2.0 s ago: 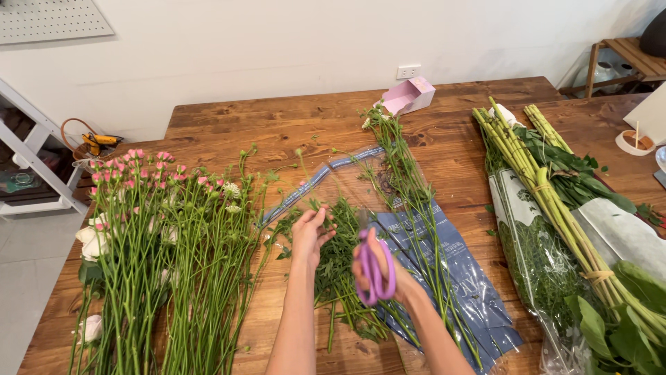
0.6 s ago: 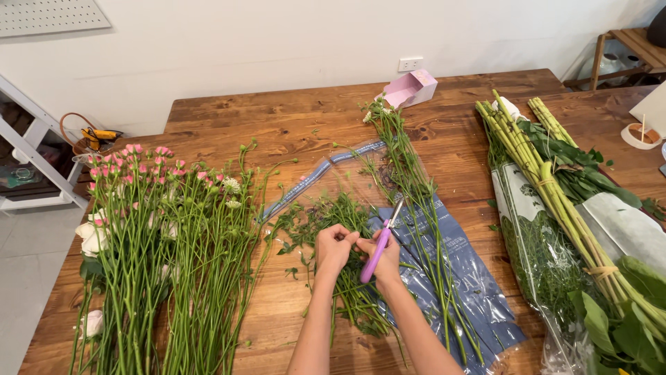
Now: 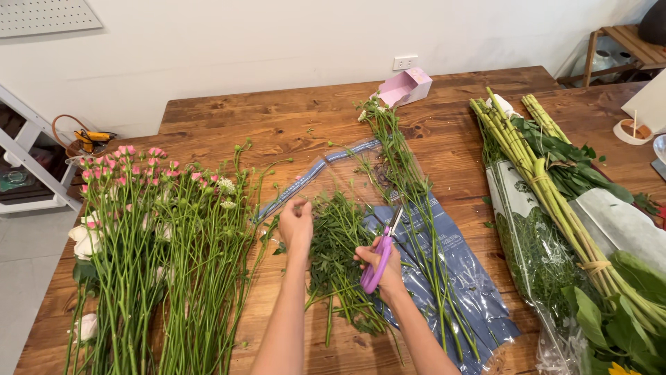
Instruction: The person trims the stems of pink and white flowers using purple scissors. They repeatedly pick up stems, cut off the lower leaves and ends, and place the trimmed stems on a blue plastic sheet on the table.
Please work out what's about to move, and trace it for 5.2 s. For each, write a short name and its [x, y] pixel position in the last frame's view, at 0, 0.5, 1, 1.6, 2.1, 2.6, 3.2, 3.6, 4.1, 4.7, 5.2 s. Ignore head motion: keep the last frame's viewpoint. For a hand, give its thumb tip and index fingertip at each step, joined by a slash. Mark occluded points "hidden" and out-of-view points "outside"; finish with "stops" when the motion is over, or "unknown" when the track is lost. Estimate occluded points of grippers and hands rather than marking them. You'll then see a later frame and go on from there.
purple-handled scissors: [383, 248] [381, 249] [378, 243] [374, 247] [387, 247] [384, 258] [380, 236] [389, 240] [402, 230] [418, 239] [375, 254]
thin green stem with bud: [338, 240] [341, 243] [344, 235] [336, 233] [224, 242] [197, 254] hidden hidden hidden hidden hidden
thin leafy green stem with bud: hidden hidden hidden hidden hidden hidden [376, 230] [374, 246] [369, 250] [391, 237] [360, 240]
left hand: [308, 206]/[306, 204] [316, 205]/[312, 206] [306, 196]/[303, 204] [340, 219]/[343, 217] [235, 237]/[234, 232] [198, 243]/[197, 240] [300, 248]/[303, 246] [365, 264]/[368, 253] [364, 257]/[375, 257] [369, 270]/[365, 271] [361, 238]/[356, 244]
right hand: [355, 251]/[371, 244] [354, 254]/[369, 246] [351, 249]/[365, 240] [348, 250]/[359, 243] [368, 254]/[377, 251] [371, 267]/[383, 263] [357, 250]/[370, 239] [364, 252]/[377, 240] [373, 240]/[385, 229] [398, 237]/[408, 243] [357, 244]/[365, 261]

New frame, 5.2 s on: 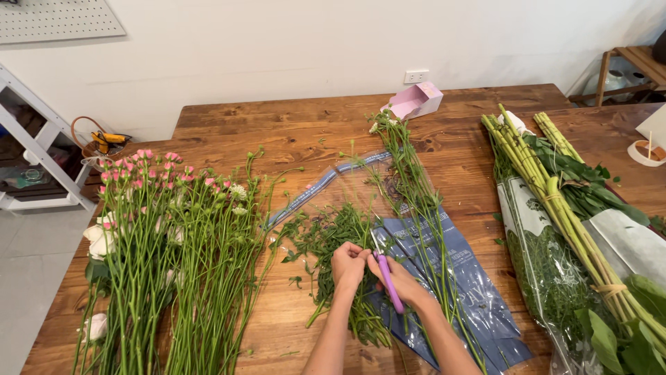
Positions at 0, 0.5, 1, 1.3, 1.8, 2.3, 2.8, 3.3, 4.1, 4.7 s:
purple-handled scissors: [383, 267] [379, 270] [389, 255] [395, 230] [391, 241] [382, 254] [382, 235] [386, 237] [390, 236] [394, 236]
thin leafy green stem with bud: [367, 252] [363, 255] [372, 255] [378, 247] [367, 245] [361, 250] [357, 235] [355, 240] [363, 234] [367, 238]
left hand: [368, 250]/[363, 256] [366, 253]/[361, 259] [374, 263]/[367, 264] [387, 273]/[380, 275] [343, 228]/[349, 235] [343, 215]/[349, 213] [355, 226]/[355, 228] [333, 221]/[340, 223] [363, 235]/[363, 236] [345, 235]/[344, 228]
right hand: [365, 256]/[372, 273] [361, 262]/[363, 276] [370, 249]/[376, 260] [374, 236]/[386, 229] [368, 256]/[379, 245] [362, 273]/[371, 260] [354, 236]/[371, 231] [360, 237]/[374, 232] [363, 233]/[379, 230] [367, 234]/[383, 230]

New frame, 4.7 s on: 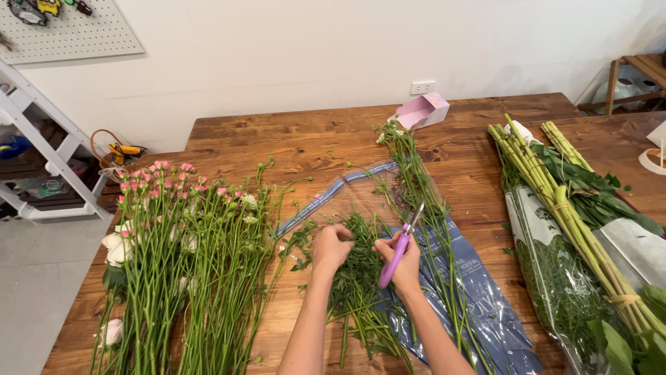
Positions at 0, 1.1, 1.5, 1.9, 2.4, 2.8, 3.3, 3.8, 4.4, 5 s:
purple-handled scissors: [402, 244] [430, 238] [429, 237] [414, 248] [429, 250] [458, 264] [456, 271] [455, 270] [422, 239] [399, 285]
thin leafy green stem with bud: [375, 246] [394, 248] [343, 244] [231, 253] hidden hidden hidden hidden hidden hidden
thin branching green stem with buds: hidden hidden hidden hidden hidden hidden [416, 262] [422, 259] [382, 240] [324, 249]
bunch of leafy stems with white flowers: [430, 213] [430, 213] [430, 213] [430, 213] [430, 213] [430, 213] [430, 213] [442, 207] [434, 208] [403, 211]
left hand: [353, 243]/[352, 236] [380, 279]/[388, 274] [361, 242]/[362, 247] [252, 243]/[226, 238] [289, 236]/[287, 233] [381, 253]/[386, 245] [426, 282]/[423, 273] [437, 270]/[436, 273] [413, 277]/[413, 275] [339, 253]/[344, 256]
right hand: [375, 242]/[391, 238] [407, 225]/[425, 228] [406, 223]/[423, 229] [392, 237]/[406, 239] [410, 252]/[423, 250] [450, 263]/[455, 267] [438, 282]/[447, 271] [439, 280]/[445, 266] [417, 242]/[420, 241] [384, 304]/[400, 292]

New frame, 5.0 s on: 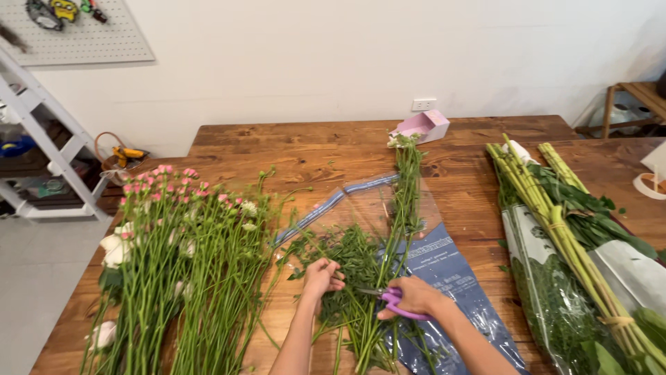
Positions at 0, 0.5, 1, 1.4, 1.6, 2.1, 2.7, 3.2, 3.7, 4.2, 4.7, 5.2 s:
purple-handled scissors: [393, 300] [394, 308] [402, 299] [400, 240] [401, 230] [378, 241] [369, 246] [374, 252] [371, 249] [370, 255] [363, 254] [372, 232]
thin branching green stem with buds: [321, 260] [324, 252] [329, 232] [369, 244] [381, 231] [349, 231] [346, 240] [349, 251] [349, 248] [350, 252] [347, 254] [364, 232]
left hand: [335, 264]/[339, 268] [339, 260]/[342, 266] [349, 251]/[354, 256] [386, 282]/[387, 289] [394, 299]/[393, 305] [345, 232]/[348, 226] [346, 246]/[346, 251] [344, 262]/[340, 268] [349, 248]/[347, 247] [349, 244]/[339, 247] [353, 259]/[353, 260] [377, 275]/[374, 276]
right hand: [378, 318]/[394, 307] [386, 335]/[400, 311] [401, 312]/[400, 305] [376, 235]/[385, 234] [374, 232]/[388, 224] [351, 250]/[361, 241] [347, 251]/[358, 243] [351, 254]/[362, 249] [350, 256]/[361, 248] [354, 261]/[363, 253] [350, 266]/[357, 251] [354, 243]/[368, 235]

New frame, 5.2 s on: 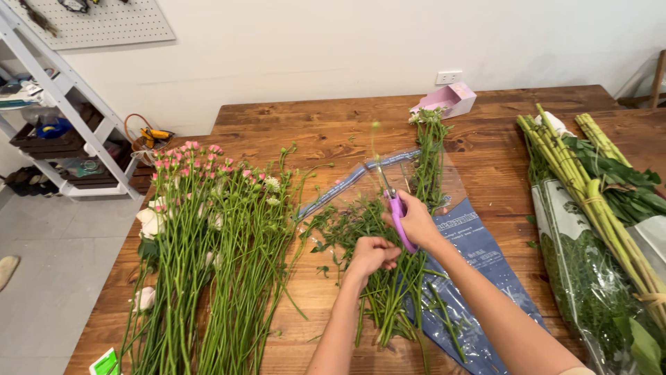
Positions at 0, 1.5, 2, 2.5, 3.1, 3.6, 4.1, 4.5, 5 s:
purple-handled scissors: [395, 208] [408, 220] [411, 215] [417, 214] [421, 213] [420, 215] [424, 213] stops
thin branching green stem with buds: [387, 208] [383, 211] [385, 214] [393, 213] [398, 216] [396, 215] [399, 211] stops
left hand: [400, 251]/[396, 252] [384, 200]/[381, 201] [379, 206]/[387, 205] [391, 207]/[391, 209] [376, 203]/[378, 207] [390, 204]/[394, 187] [395, 204]/[395, 201] [395, 208]/[398, 205] [390, 204]/[398, 209]
right hand: [377, 219]/[391, 212] [381, 228]/[394, 217] [386, 220]/[397, 213] [390, 218]/[402, 211] [395, 214]/[408, 207] [392, 214]/[405, 208] [404, 205]/[405, 206] [395, 207]/[408, 202] [393, 210]/[404, 203]

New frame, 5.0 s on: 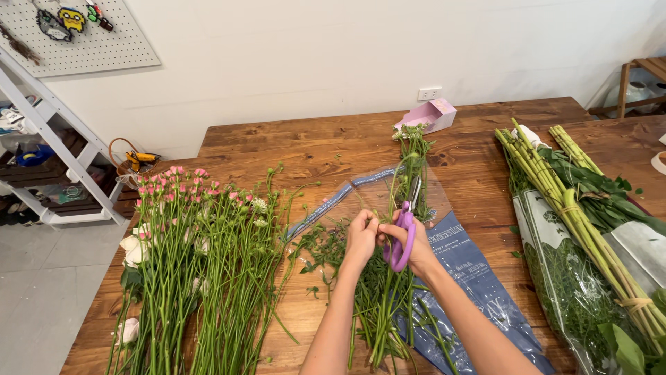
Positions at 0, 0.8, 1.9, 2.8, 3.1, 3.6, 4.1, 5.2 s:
purple-handled scissors: [406, 224] [408, 228] [416, 229] [395, 245] [401, 248] [425, 266] [437, 264] [391, 296]
thin branching green stem with buds: [385, 224] [387, 230] [391, 238] [227, 247] [235, 241] hidden hidden hidden
left hand: [376, 220]/[384, 225] [377, 228]/[380, 225] [388, 245]/[387, 247] [233, 246]/[219, 234] [245, 226]/[232, 215] [391, 268]/[385, 257] [395, 269]/[395, 265] [342, 239]/[350, 241]
right hand: [379, 226]/[390, 219] [381, 230]/[390, 222] [390, 220]/[401, 218] [372, 241]/[382, 240] [381, 245]/[391, 245] [405, 268]/[415, 264] [416, 261]/[425, 258] [382, 324]/[396, 299]

